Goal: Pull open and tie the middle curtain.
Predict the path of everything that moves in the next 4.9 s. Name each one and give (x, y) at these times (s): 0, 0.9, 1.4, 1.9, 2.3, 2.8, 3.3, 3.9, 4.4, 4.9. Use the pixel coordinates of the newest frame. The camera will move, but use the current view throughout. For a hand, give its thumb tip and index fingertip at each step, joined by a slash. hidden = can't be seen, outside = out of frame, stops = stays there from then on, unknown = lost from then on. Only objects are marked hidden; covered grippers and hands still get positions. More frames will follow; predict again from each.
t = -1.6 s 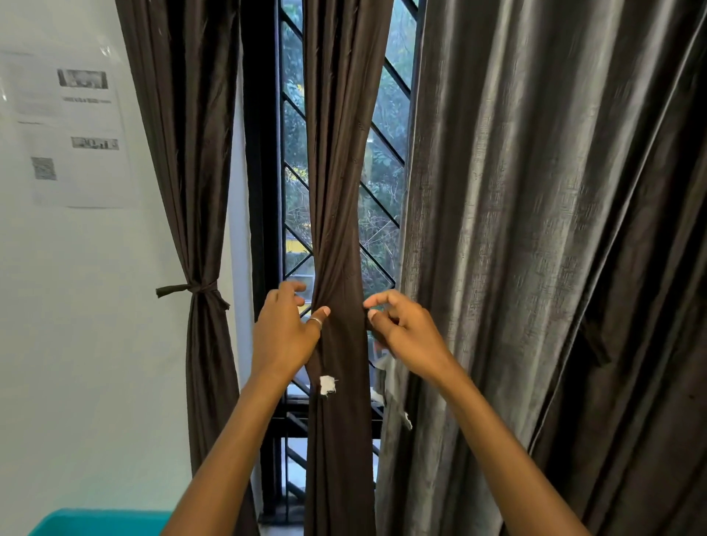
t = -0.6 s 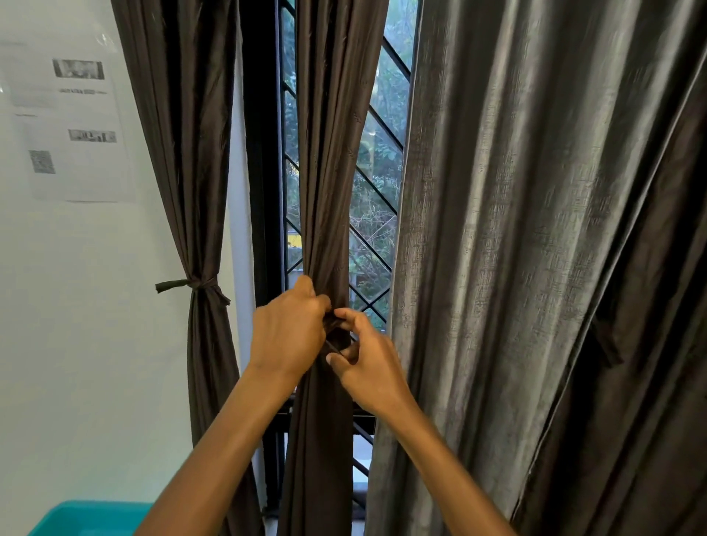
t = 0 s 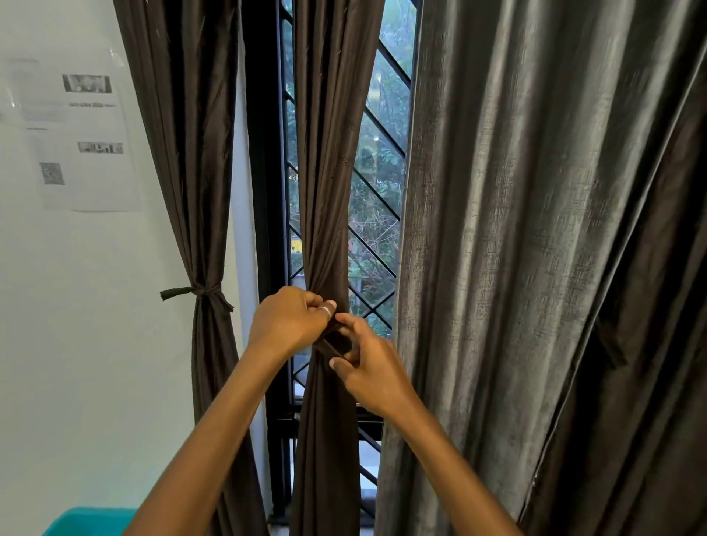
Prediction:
left hand: (332, 299)/(329, 306) (326, 328)/(325, 286) (314, 330)/(332, 298) (304, 327)/(326, 297) (306, 321)/(319, 294) (308, 323)/(325, 305) (313, 319)/(328, 295) (321, 323)/(332, 318) (328, 325)/(331, 312) (321, 320)/(321, 318)
right hand: (333, 359)/(337, 310) (365, 338)/(352, 325) (331, 311)/(330, 298) (327, 318)/(314, 287) (316, 345)/(325, 329) (327, 335)/(324, 320) (341, 334)/(332, 296) (359, 331)/(353, 327) (356, 334)/(356, 323) (381, 323)/(381, 321)

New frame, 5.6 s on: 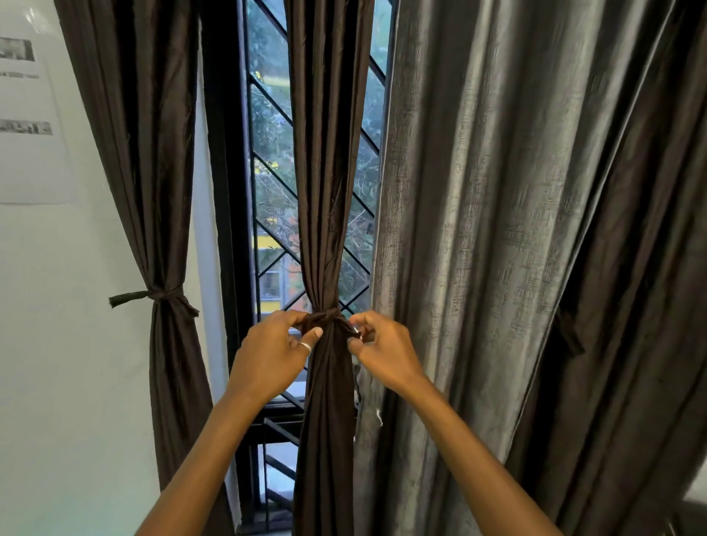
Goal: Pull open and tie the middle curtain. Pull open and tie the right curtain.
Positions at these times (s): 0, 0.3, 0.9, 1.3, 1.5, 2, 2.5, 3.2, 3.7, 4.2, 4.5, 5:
silver grey curtain: (477, 241) (477, 241) (477, 241) (477, 241) (498, 294) (491, 304) (448, 295) (441, 300) (488, 299) (502, 303) (501, 310) (492, 307)
left hand: (318, 327)/(315, 321) (322, 325)/(310, 311) (344, 370)/(341, 365) (379, 383)/(373, 381) (414, 382)/(406, 394) (402, 393)/(407, 408) (355, 382)/(354, 388) (359, 386)/(361, 391) (414, 399)/(419, 394) (425, 384)/(425, 405) (427, 387)/(421, 411) (423, 390)/(416, 417)
right hand: (351, 342)/(346, 325) (360, 342)/(357, 326) (356, 356)/(373, 364) (372, 385)/(381, 401) (403, 392)/(397, 402) (455, 391)/(461, 381) (469, 376)/(494, 395) (446, 396)/(461, 417) (425, 399)/(419, 401) (428, 404)/(420, 413) (464, 408)/(463, 392) (513, 395)/(519, 397)

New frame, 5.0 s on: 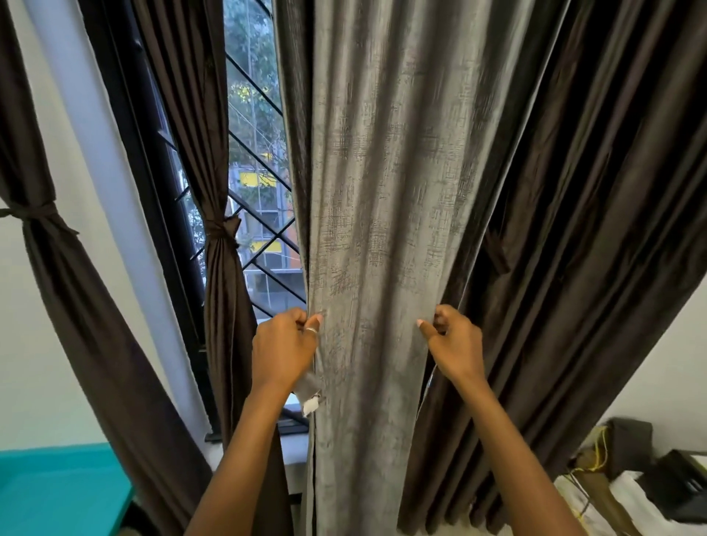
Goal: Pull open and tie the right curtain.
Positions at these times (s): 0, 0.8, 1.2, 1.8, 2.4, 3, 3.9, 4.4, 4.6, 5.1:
silver grey curtain: (387, 227) (401, 228) (408, 229) (410, 231) (409, 225) (391, 225) (438, 236) (444, 228) (436, 229) (422, 232)
left hand: (318, 315)/(302, 340) (342, 311)/(318, 338) (343, 310)/(331, 339) (361, 304)/(346, 334) (352, 310)/(332, 340) (332, 306)/(316, 335) (378, 329)/(379, 337) (377, 313)/(369, 327) (368, 311)/(362, 326) (366, 308)/(353, 325)
right hand: (419, 321)/(426, 322) (375, 328)/(388, 346) (352, 329)/(351, 340) (356, 327)/(351, 330) (430, 305)/(439, 287) (437, 313)/(443, 321) (383, 349)/(381, 354) (380, 341)/(377, 351) (371, 337)/(366, 335) (473, 308)/(489, 297)

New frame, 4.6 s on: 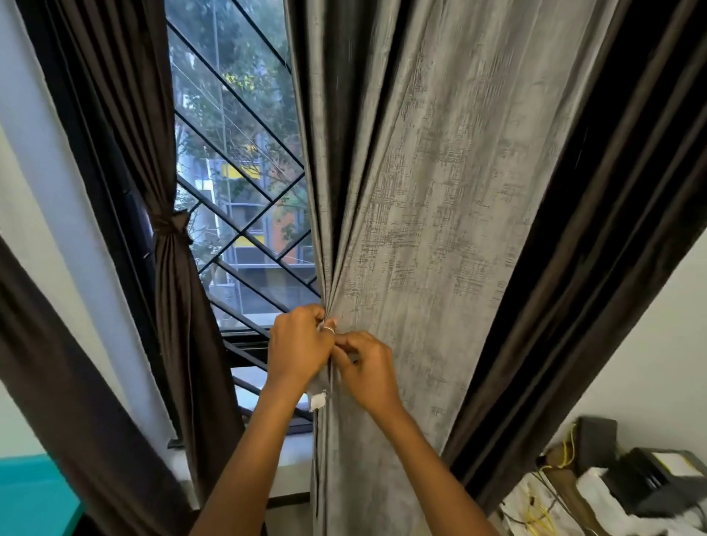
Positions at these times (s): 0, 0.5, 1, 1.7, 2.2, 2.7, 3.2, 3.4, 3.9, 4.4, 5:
silver grey curtain: (403, 232) (388, 235) (387, 226) (375, 227) (385, 224) (385, 227) (383, 224) (377, 220) (379, 219) (373, 218) (358, 218)
left hand: (330, 318)/(322, 335) (328, 315)/(314, 333) (314, 308)/(299, 330) (357, 332)/(349, 352) (384, 330)/(358, 358) (372, 339)/(379, 331) (365, 344)/(378, 339) (367, 326)/(356, 339) (372, 322)/(366, 343) (396, 320)/(375, 324) (370, 327)/(378, 320)
right hand: (332, 346)/(328, 344) (442, 315)/(460, 302) (459, 313)/(480, 336) (385, 350)/(387, 364) (373, 363)/(362, 369) (406, 331)/(425, 301) (398, 349)/(384, 335) (400, 334)/(395, 319) (381, 344)/(389, 356) (386, 351)/(368, 342) (382, 322)/(368, 335)

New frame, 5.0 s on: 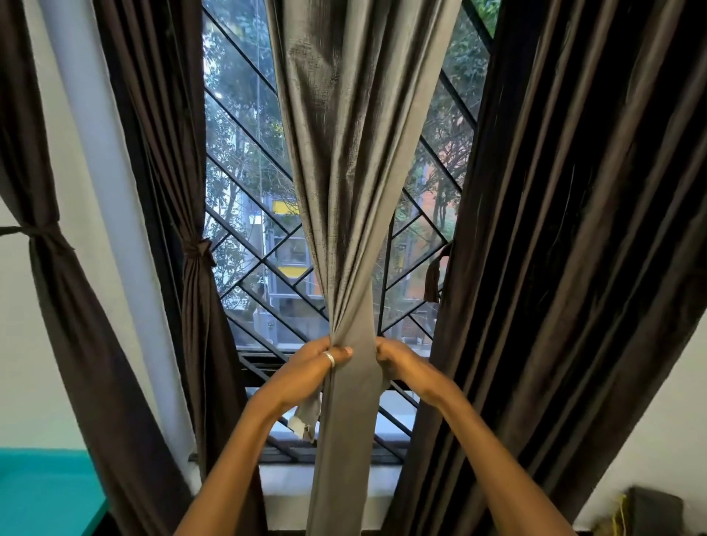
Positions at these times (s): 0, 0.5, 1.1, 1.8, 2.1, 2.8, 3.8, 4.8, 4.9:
left hand: (348, 346)/(359, 341) (330, 342)/(333, 340) (349, 325)/(353, 326) (339, 339)/(347, 340) (331, 343)/(345, 330) (338, 334)/(341, 327) (346, 333)/(351, 327) (327, 348)/(331, 344) (338, 347)/(336, 341)
right hand: (366, 345)/(352, 356) (375, 347)/(372, 348) (343, 383)/(356, 341) (375, 355)/(366, 353) (358, 332)/(354, 337) (345, 336)/(334, 327) (366, 357)/(367, 351) (369, 354)/(374, 360) (367, 353)/(372, 360)

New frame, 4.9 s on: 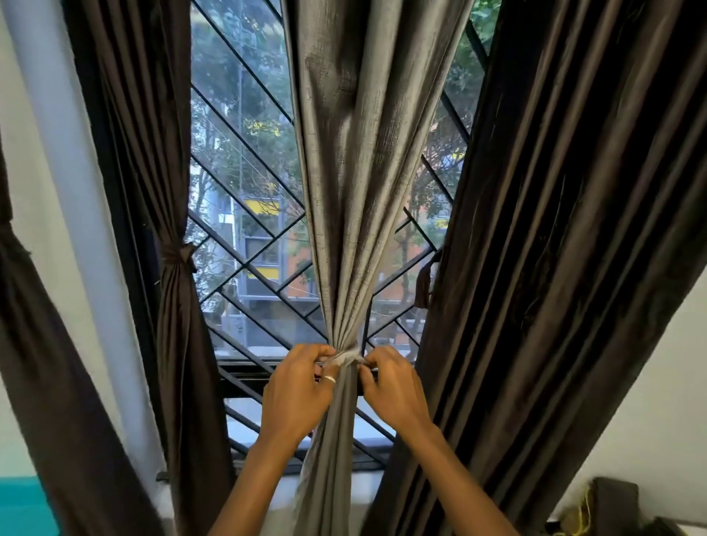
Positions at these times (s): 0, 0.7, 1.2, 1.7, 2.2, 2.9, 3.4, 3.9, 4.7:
silver grey curtain: (347, 254) (351, 252) (352, 227) stops
dark brown curtain: (552, 287) (552, 287) (552, 287) (559, 279) (549, 266) (527, 254) (543, 253) (570, 255) (575, 251)
left hand: (336, 360)/(334, 353) (354, 353)/(351, 346) (418, 345)/(405, 335) (438, 322)/(430, 319) (429, 282)/(424, 305) (399, 275)/(387, 304) (429, 286)/(414, 312) (477, 297)/(471, 319) (484, 287)/(468, 314)
right hand: (363, 364)/(368, 370) (416, 352)/(411, 353) (472, 322)/(477, 317) (448, 314)/(445, 311) (425, 322)/(422, 323) (526, 295)/(531, 293) (516, 309)/(517, 302) (478, 313)/(472, 310) (526, 292)/(538, 279)

